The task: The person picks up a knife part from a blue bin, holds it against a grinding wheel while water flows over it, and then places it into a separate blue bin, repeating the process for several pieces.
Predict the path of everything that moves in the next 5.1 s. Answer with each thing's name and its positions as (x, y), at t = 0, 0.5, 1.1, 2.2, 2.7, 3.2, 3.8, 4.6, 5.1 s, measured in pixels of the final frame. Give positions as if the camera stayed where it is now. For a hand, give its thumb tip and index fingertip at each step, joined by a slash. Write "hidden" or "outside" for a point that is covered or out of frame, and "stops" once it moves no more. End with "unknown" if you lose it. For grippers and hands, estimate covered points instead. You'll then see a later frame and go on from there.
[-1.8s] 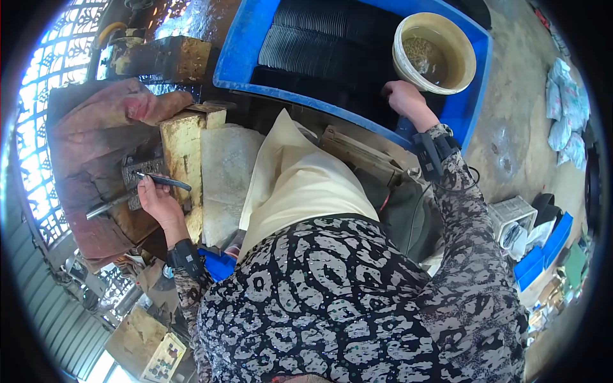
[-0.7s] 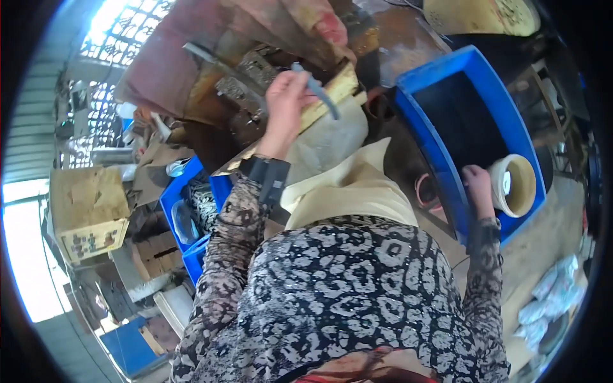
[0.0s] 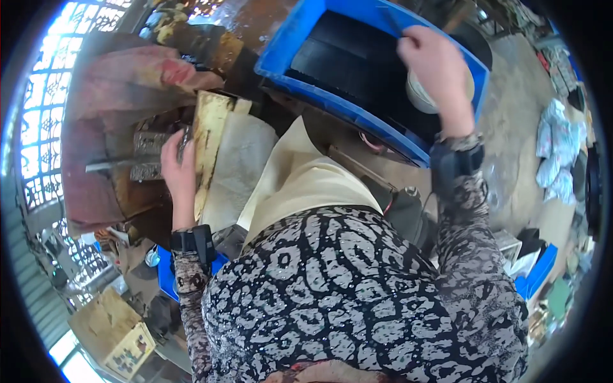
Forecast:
dark curved knife part with shiny tip: (396, 27) (434, 85) (301, 31) (87, 156) (87, 156) (190, 202) (177, 162) (164, 111) (173, 127)
metal grinding fixture with lever handle: (146, 158) (146, 158) (146, 158) (149, 150) (150, 151) (166, 186) (178, 178) stops
left hand: (188, 145)/(182, 133) (192, 153)/(187, 145) (196, 151)/(189, 142) (170, 198)/(167, 199) (170, 198)/(164, 196) (163, 194)/(152, 188) (172, 189)/(177, 189) (177, 263)/(181, 263) (200, 258)/(202, 259)
right hand: (405, 40)/(406, 35) (445, 86)/(444, 87) (307, 50)/(301, 43) (92, 162)/(92, 149) (92, 163)/(94, 149) (190, 210)/(185, 205) (189, 177)/(194, 175) (168, 119)/(167, 114) (175, 134)/(172, 124)

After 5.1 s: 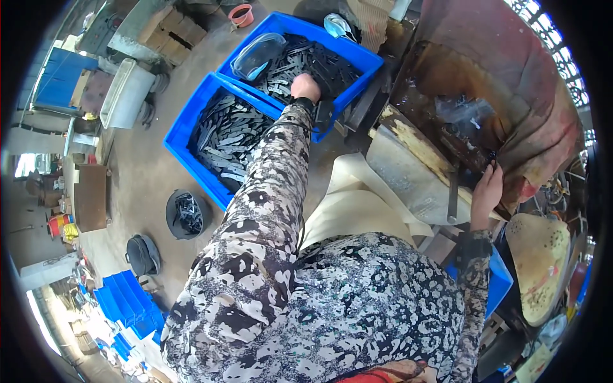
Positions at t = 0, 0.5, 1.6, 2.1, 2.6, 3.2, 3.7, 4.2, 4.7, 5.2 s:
dark curved knife part with shiny tip: (494, 165) (496, 155) (498, 163) (502, 164) hidden hidden (537, 70) (543, 79) (547, 83) (507, 167)
metal grinding fixture with lever handle: (462, 153) (462, 153) (462, 153) (462, 153) (462, 153) (462, 139) (475, 112) (478, 121) (486, 123) (485, 119)
flat dark metal knife part: hidden (322, 44) (460, 134) (465, 138) (465, 138) hidden hidden hidden hidden hidden
left hand: (312, 84)/(308, 84) (319, 60)/(322, 60) (438, 112)/(451, 115) (436, 115)/(446, 117) (306, 93)/(311, 86) (264, 103)/(265, 97) (296, 83)/(295, 80) (295, 80)/(291, 75) (302, 79)/(284, 74) (297, 81)/(296, 83)
right hand: (490, 166)/(495, 161) (488, 162)/(487, 159) (491, 165)/(488, 159) (492, 166)/(489, 160) (458, 216)/(465, 200) (489, 170)/(495, 158) (526, 80)/(524, 79) (533, 78)/(532, 79) (536, 79)/(535, 81) (503, 169)/(503, 165)

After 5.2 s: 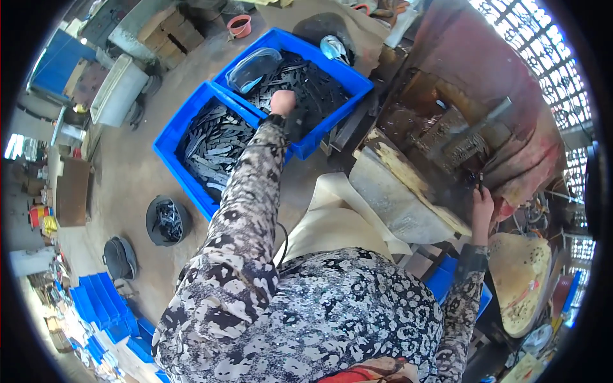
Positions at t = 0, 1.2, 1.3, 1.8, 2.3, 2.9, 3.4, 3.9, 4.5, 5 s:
dark curved knife part with shiny tip: (481, 184) (469, 176) stops
left hand: (289, 99)/(288, 101) (425, 140)/(422, 134) (426, 142)/(421, 136) (418, 141)/(419, 138) stops
right hand: (477, 186)/(477, 183) (464, 183)/(462, 189) (465, 182)/(463, 189) (466, 182)/(467, 189) stops

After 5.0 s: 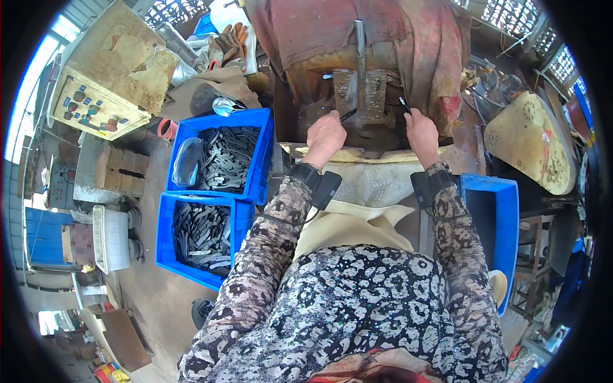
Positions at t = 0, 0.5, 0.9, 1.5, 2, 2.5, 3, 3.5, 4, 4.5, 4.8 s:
dark curved knife part with shiny tip: (405, 105) (408, 80) (361, 18) (356, 16) stops
right hand: (407, 115)/(412, 117) (406, 87)/(413, 89) (357, 23)/(369, 19) (353, 22)/(359, 20) stops

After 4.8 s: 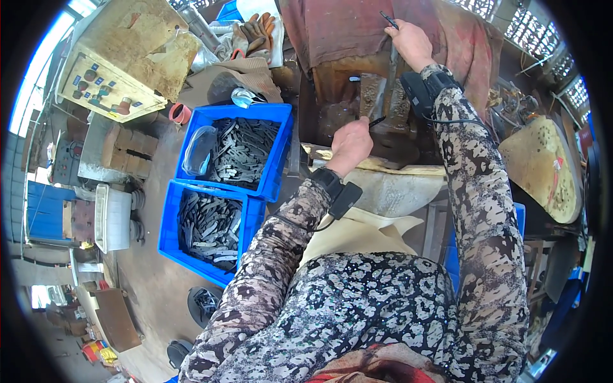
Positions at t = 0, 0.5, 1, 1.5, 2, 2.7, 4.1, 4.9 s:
dark curved knife part with shiny tip: (390, 21) (389, 20) (390, 21) (409, 95) (394, 199) (417, 141) (411, 150) (398, 208)
metal grinding fixture with lever handle: (388, 96) (388, 95) (387, 93) (386, 117) (394, 140) stops
flat dark metal knife part: (375, 122) (372, 116) (366, 107) (348, 95) (365, 103) (394, 118) (379, 105) (385, 126)
left hand: (362, 134)/(363, 130) (359, 132)/(363, 124) (358, 133)/(367, 123) (350, 120)/(355, 104) (349, 121)/(348, 123) (379, 130)/(373, 132) (381, 129)/(384, 115) (358, 122)/(375, 119)
right hand: (388, 28)/(393, 27) (387, 28)/(392, 27) (387, 28)/(394, 28) (402, 100)/(407, 93) (395, 202)/(395, 190) (416, 146)/(410, 132) (406, 156)/(402, 154) (391, 215)/(390, 197)

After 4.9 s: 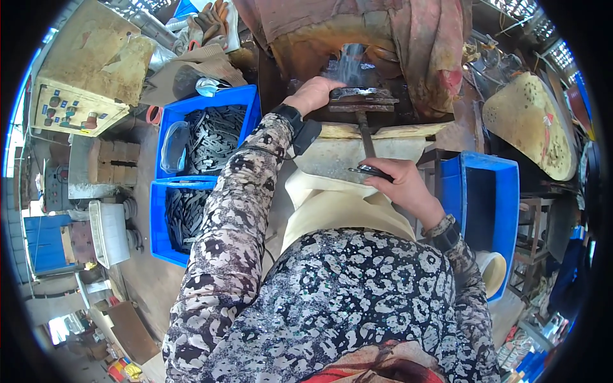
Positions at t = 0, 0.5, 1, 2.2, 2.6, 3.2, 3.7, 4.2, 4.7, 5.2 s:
dark curved knife part with shiny tip: (375, 173) (381, 145) outside (404, 79) (396, 80) (397, 82) (395, 87) (391, 87) (390, 87) (386, 87)
metal grinding fixture with lever handle: (362, 103) (356, 100) (351, 63) stops
flat dark metal knife part: hidden hidden hidden hidden hidden hidden hidden hidden (217, 140) (236, 109)
left hand: (326, 91)/(343, 86) (307, 87)/(315, 75) (320, 95)/(322, 91) (311, 98)/(312, 88) (207, 185)/(208, 180) (211, 156)/(209, 151) (224, 143)/(213, 140) (222, 149)/(211, 154) (223, 147)/(225, 147) (240, 118)/(237, 109)
right hand: (369, 182)/(366, 163) (369, 154)/(369, 136) outside (403, 86)/(404, 81) (395, 87)/(398, 81) (397, 90)/(399, 85) (397, 97)/(401, 93) (395, 98)/(399, 93) (392, 96)/(396, 92) (387, 96)/(391, 95)

